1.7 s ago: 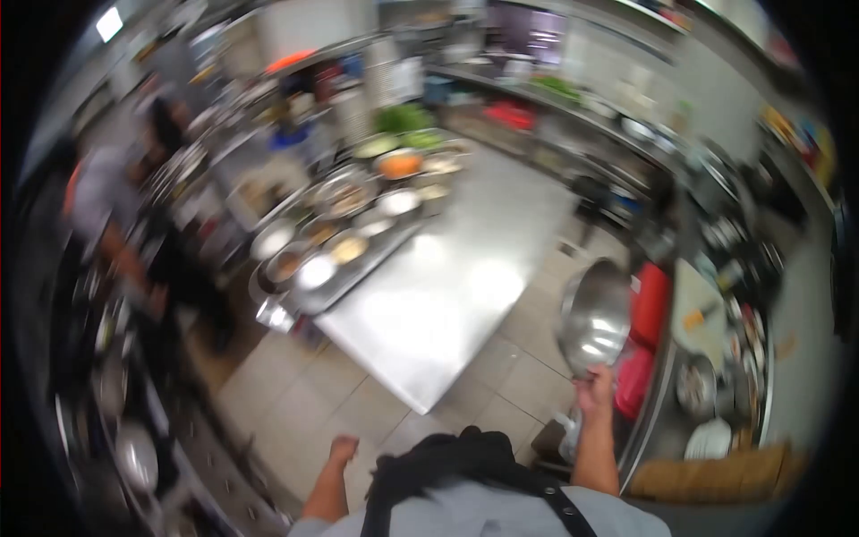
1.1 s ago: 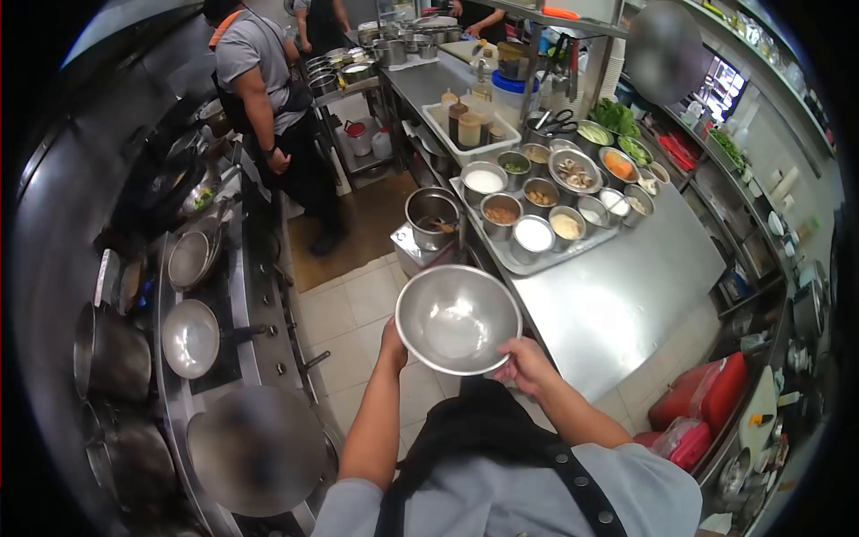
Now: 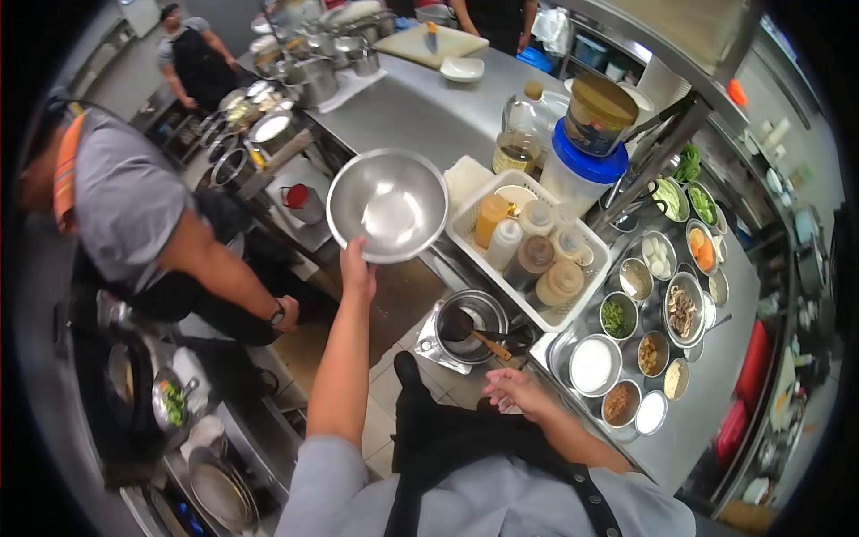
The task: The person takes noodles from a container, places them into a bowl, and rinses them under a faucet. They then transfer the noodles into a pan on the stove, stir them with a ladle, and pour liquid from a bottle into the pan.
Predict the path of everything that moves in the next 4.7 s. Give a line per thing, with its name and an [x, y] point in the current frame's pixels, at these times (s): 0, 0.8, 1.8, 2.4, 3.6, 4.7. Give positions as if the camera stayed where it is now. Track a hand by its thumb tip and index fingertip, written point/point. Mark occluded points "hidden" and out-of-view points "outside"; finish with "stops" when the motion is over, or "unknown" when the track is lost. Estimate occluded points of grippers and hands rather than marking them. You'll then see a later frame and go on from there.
stainless steel mixing bowl: [388, 205] [436, 164] stops
translucent plastic storage container: hidden [428, 262] [451, 282] [416, 256] [398, 282] [394, 274]
white plastic container lid: hidden [434, 260] [457, 281] [417, 252] [429, 258] [429, 258]
left hand: [361, 235]/[361, 224] [389, 264]/[396, 276] [435, 258]/[441, 267] [399, 245]/[407, 251] [358, 277]/[367, 288] [377, 273]/[365, 263]
right hand: [492, 376]/[487, 376] [437, 309]/[441, 312] [415, 271]/[420, 270] [409, 261]/[417, 248] [395, 266]/[400, 258] [390, 260]/[394, 252]

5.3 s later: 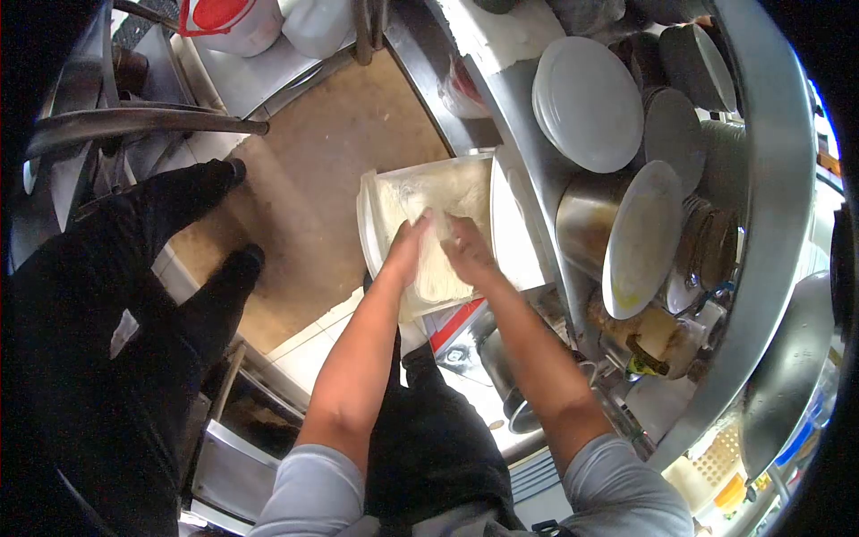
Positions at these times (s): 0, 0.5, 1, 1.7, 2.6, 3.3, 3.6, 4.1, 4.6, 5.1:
stainless steel mixing bowl: [788, 373] [788, 373] [788, 373] [788, 373] [788, 373] [788, 373] [788, 373] [794, 402] outside outside
translucent plastic storage container: [432, 236] [432, 236] [432, 236] [489, 220] [496, 215] [572, 312] hidden hidden hidden hidden
white plastic container lid: [513, 226] [508, 222] [506, 223] [507, 219] [504, 212] [581, 311] hidden hidden hidden hidden
bundle of thin white noodles: [435, 259] [383, 279] [378, 297] [447, 270] [449, 311] [397, 474] outside hidden hidden outside
left hand: [429, 215]/[431, 218] [388, 251]/[373, 242] [384, 271]/[385, 273] [458, 248]/[458, 251] [466, 288]/[463, 293] [392, 456]/[425, 419] outside unknown
right hand: [441, 239]/[445, 212] [515, 226]/[528, 231] [525, 238]/[535, 241] [501, 251]/[533, 239] [506, 264]/[534, 241] [470, 378]/[474, 344] [724, 492]/[699, 460] [753, 480]/[743, 461] outside outside

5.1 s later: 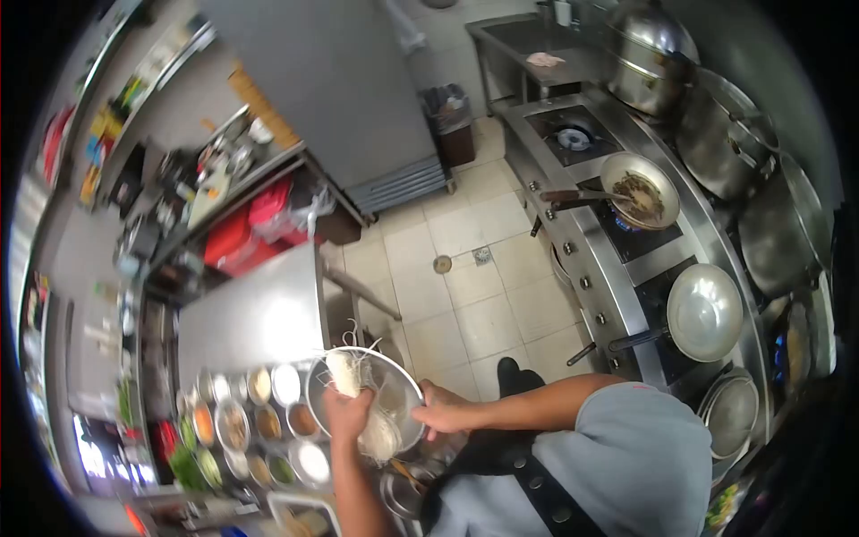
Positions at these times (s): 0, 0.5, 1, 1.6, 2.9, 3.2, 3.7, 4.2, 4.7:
stainless steel mixing bowl: [365, 400] [407, 221] [442, 134] [510, 86] [537, 30] [528, 25] [523, 21] [537, 59] [544, 59]
bundle of thin white noodles: [361, 405] [412, 215] [438, 117] [509, 87] [537, 33] [528, 27] [524, 22] [538, 60] [544, 61]
left hand: [367, 388]/[360, 378] [424, 199]/[410, 187] [450, 115]/[439, 99] [466, 52]/[468, 55] [439, 76]/[439, 78] [472, 29]/[474, 32] [507, 22]/[509, 23] [524, 55]/[525, 59] [540, 58]/[542, 55]
right hand: [414, 408]/[417, 395] [441, 231]/[448, 236] [458, 147]/[458, 152] [515, 95]/[516, 100] [537, 36]/[534, 40] [531, 30]/[528, 34] [533, 19]/[536, 28] [564, 26]/[569, 27] [558, 29]/[560, 31]

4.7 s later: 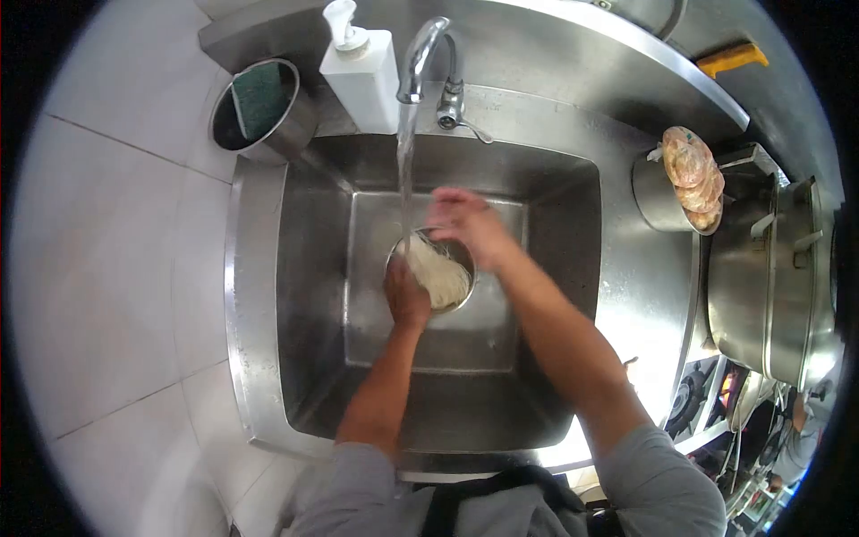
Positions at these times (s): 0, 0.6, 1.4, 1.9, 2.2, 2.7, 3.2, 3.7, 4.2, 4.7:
stainless steel mixing bowl: [431, 271] [416, 270] [421, 249] stops
bundle of thin white noodles: [435, 273] [429, 267] [424, 262] [420, 256] [422, 259] [422, 256] [425, 254] [427, 255] [428, 249] [449, 233]
left hand: [412, 273]/[400, 255] [406, 272]/[401, 263] [404, 264]/[407, 262] [404, 256]/[408, 251] [401, 261]/[403, 254] [413, 261]/[416, 251] [420, 259]/[411, 242] [420, 261]/[414, 244] [426, 257]/[421, 239] [429, 257]/[412, 249]
right hand: [445, 203]/[436, 191] [444, 289]/[455, 269] [436, 276]/[437, 267] [420, 265]/[428, 259] [432, 255]/[435, 257] [433, 251]/[430, 252] [431, 265]/[440, 258] [437, 238]/[440, 238] [429, 236]/[428, 240] [471, 222]/[468, 224]

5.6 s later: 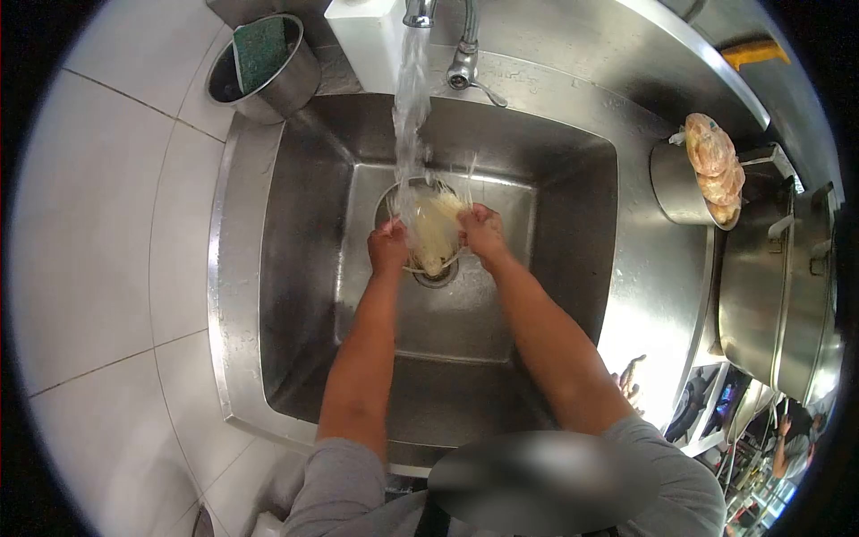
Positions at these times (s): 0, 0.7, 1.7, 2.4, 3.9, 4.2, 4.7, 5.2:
stainless steel mixing bowl: [423, 226] [423, 226] [423, 226] [422, 225] [641, 347] [641, 335] [639, 328] [639, 328]
bundle of thin white noodles: [432, 228] [432, 231] [436, 235] [426, 237] [645, 359] [649, 352] [668, 383] [655, 371]
chrome faucet lever: [489, 93] [489, 93] [489, 93] [489, 93] [458, 80] [460, 98] stops
left hand: [407, 228]/[406, 216] [417, 218]/[420, 221] [429, 219]/[431, 214] [403, 253]/[401, 246] [470, 89]/[457, 55] [671, 337]/[719, 289] [636, 379]/[684, 329] [642, 361]/[663, 338]
right hand: [455, 210]/[453, 213] [444, 216]/[444, 210] [434, 219]/[434, 211] [443, 250]/[447, 251] [657, 402]/[649, 401] [671, 385]/[661, 387] [698, 399]/[712, 374] [671, 385]/[678, 364]

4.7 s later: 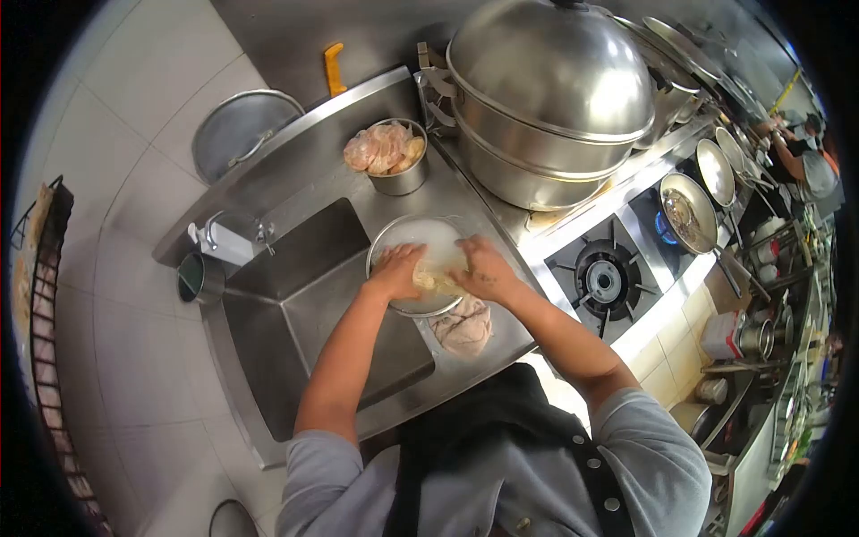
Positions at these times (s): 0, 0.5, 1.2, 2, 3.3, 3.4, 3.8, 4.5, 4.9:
bundle of thin white noodles: [434, 277] [431, 278] [435, 276] [426, 272] [427, 267] [421, 269] [406, 260] [417, 249] [415, 268]
left hand: [420, 293]/[424, 242] [414, 281]/[417, 258] [415, 286]/[403, 249] [411, 289]/[397, 247] [413, 278]/[410, 258] [412, 274]/[414, 259] [411, 263]/[410, 254] [406, 255]/[414, 259] [422, 260]/[413, 255]
right hand: [454, 265]/[463, 242] [452, 275]/[447, 260] [458, 253]/[459, 260] [446, 247]/[451, 253] [438, 260]/[438, 242] [440, 260]/[438, 249] [421, 267]/[424, 255] [413, 280]/[417, 266] [420, 244]/[429, 240]

